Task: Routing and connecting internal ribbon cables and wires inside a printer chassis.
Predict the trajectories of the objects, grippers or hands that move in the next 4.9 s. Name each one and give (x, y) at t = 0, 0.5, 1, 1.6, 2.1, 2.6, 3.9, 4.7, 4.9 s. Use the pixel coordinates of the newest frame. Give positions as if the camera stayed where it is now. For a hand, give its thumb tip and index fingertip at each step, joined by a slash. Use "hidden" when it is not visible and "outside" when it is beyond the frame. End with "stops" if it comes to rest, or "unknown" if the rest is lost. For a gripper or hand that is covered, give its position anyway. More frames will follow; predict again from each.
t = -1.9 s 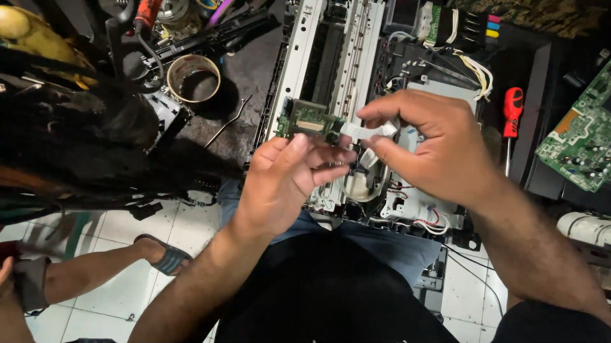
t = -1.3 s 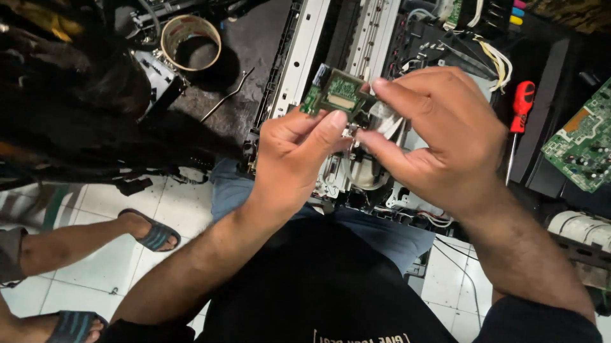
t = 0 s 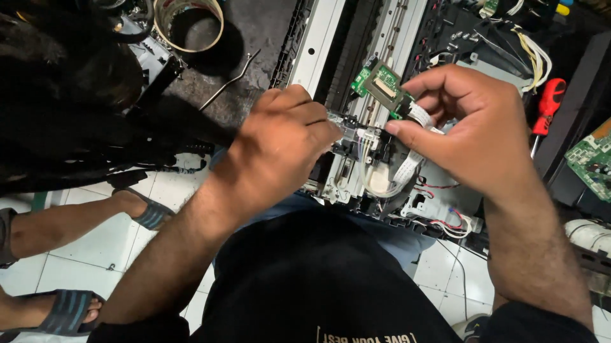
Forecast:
small green circuit board: (383, 87) (379, 88) (379, 93) (375, 98) (375, 97) (348, 119) (329, 128) stops
white ribbon cable: (424, 121) (421, 118) (421, 124) (420, 128) (418, 127) (394, 140) hidden hidden hidden
left hand: (328, 134)/(329, 138) (315, 132)/(326, 144) (327, 136)/(325, 141) (320, 133)/(323, 139) (314, 127)/(324, 123) (254, 102)/(244, 113) (309, 173)/(324, 141) (304, 168)/(323, 140) (263, 133)/(316, 120)
right hand: (389, 124)/(406, 91) (385, 126)/(400, 94) (387, 132)/(398, 99) (384, 136)/(395, 106) (383, 135)/(394, 104) (362, 156)/(367, 118) (347, 155)/(335, 126) (347, 156)/(341, 127) (357, 155)/(338, 126)

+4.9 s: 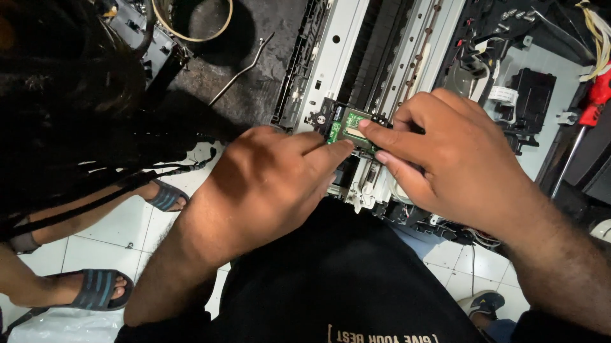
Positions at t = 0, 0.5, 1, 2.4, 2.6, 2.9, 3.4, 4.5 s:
left hand: (279, 140)/(339, 125) (313, 132)/(306, 107) (309, 127)/(301, 121) (300, 108)/(298, 116) (330, 139)/(339, 143) (330, 134)/(334, 149) (333, 130)/(343, 138) (334, 126)/(335, 136)
right hand: (382, 159)/(362, 129) (380, 158)/(374, 132) (375, 154)/(370, 137) (372, 146)/(376, 142) (378, 138)/(375, 141) (386, 146)/(381, 143) (376, 117)/(387, 138) (374, 122)/(393, 145)

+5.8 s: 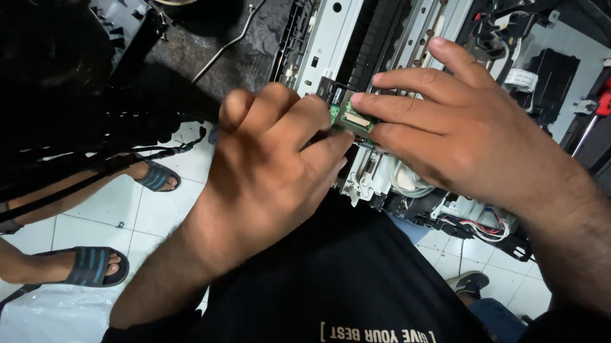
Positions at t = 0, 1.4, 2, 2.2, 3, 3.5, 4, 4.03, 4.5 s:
small green circuit board: (351, 116) (365, 124) (344, 121) (342, 119) (355, 117) (365, 117) (372, 119) (371, 119) (379, 125)
left hand: (338, 148)/(349, 147) (338, 100)/(346, 120) (310, 169)/(349, 145) (306, 167)/(347, 143) (338, 147)/(361, 114) (353, 145)/(362, 97) (366, 120)/(356, 121) (369, 117)/(347, 132) (335, 96)/(337, 122)
right hand: (380, 139)/(374, 134) (379, 121)/(382, 132) (384, 125)/(376, 124) (394, 130)/(367, 121) (394, 144)/(377, 128) (415, 187)/(408, 119) (403, 201)/(397, 130) stops

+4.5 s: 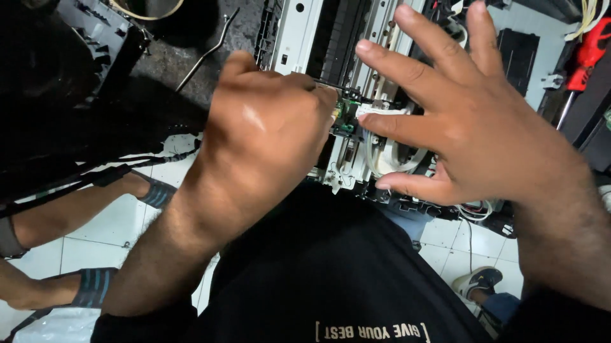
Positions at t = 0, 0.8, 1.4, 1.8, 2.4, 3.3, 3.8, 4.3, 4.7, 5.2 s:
small green circuit board: (342, 112) (351, 115) (360, 117) (341, 104) (342, 109) (335, 97) (328, 95) (329, 93) (328, 93) (331, 116)
white ribbon cable: (378, 111) (390, 123) (387, 121) (387, 115) (389, 119) (397, 121) (399, 119) (401, 117) (398, 117) (373, 139)
left hand: (296, 87)/(301, 112) (362, 115)/(351, 133) (359, 132)/(372, 119) (356, 130)/(362, 106) (357, 118)/(362, 114) (366, 111)/(360, 128) (373, 131)/(361, 125) (372, 130)/(360, 128) (372, 126)/(357, 130) (377, 144)/(370, 106)
right hand: (381, 186)/(365, 119) (406, 129)/(403, 121) (411, 117)/(401, 126) (397, 102)/(402, 101) (422, 98)/(400, 109) (412, 116)/(415, 107) (426, 113)/(412, 128) (420, 103)/(420, 123) (422, 99)/(413, 116) (566, 143)/(593, 118)

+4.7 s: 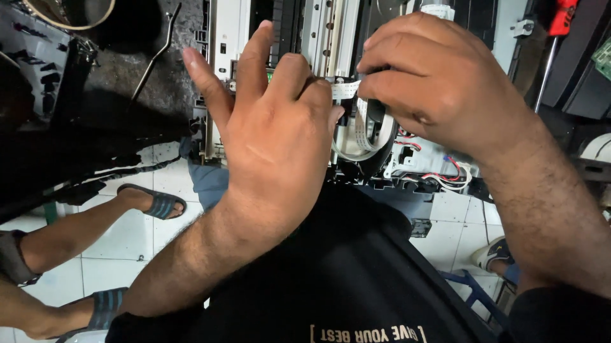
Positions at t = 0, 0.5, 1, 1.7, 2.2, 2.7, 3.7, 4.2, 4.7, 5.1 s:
small green circuit board: (270, 76) (273, 19) outside stops
white ribbon cable: (347, 91) (322, 118) stops
open printer chassis: (372, 17) (372, 17) (372, 17) (376, 56) (368, 89) (372, 89) (362, 84) (376, 66) stops
left hand: (331, 106)/(313, 112) (334, 124)/(320, 84) (271, 27)/outside outside/(203, 12) outside/(215, 6) outside outside outside outside (281, 45)/(271, 27)
right hand: (373, 68)/(366, 88) (536, 93)/(561, 60) (570, 71)/(539, 42) (519, 127)/(528, 93) (475, 182)/(516, 142) (456, 193)/(501, 166) (374, 216)/(369, 221) (379, 238)/(372, 235) (516, 308)/(483, 257) (328, 38)/(327, 13)

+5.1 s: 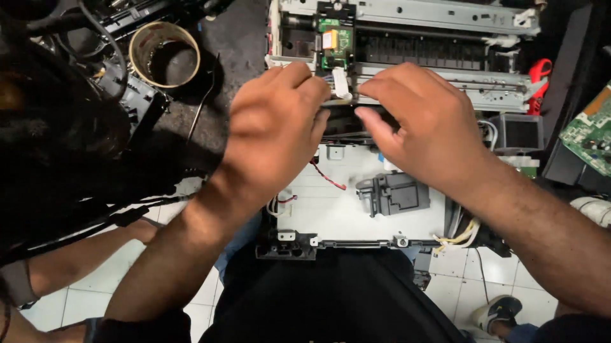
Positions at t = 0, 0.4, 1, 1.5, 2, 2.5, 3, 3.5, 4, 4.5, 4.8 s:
white ribbon cable: (341, 83) (344, 87) (345, 88) (344, 88) (342, 81) (342, 79) (348, 93) (352, 98) (350, 93) stops
left hand: (326, 110)/(321, 98) (318, 94)/(314, 117) (319, 96)/(321, 111) (324, 99)/(327, 105) (326, 89)/(331, 101) (339, 104)/(331, 109) (337, 80)/(348, 86) (346, 88)/(345, 96) (342, 90)/(338, 94) (343, 84)/(339, 92) (336, 95)/(333, 84)
right hand: (360, 108)/(364, 93) (358, 107)/(365, 110) (359, 108)/(362, 117) (351, 114)/(369, 110) (361, 102)/(358, 100) (358, 100)/(354, 97) (372, 114)/(370, 88) (363, 113)/(363, 106) (373, 102)/(377, 111) (371, 108)/(378, 112) (363, 109)/(375, 115)

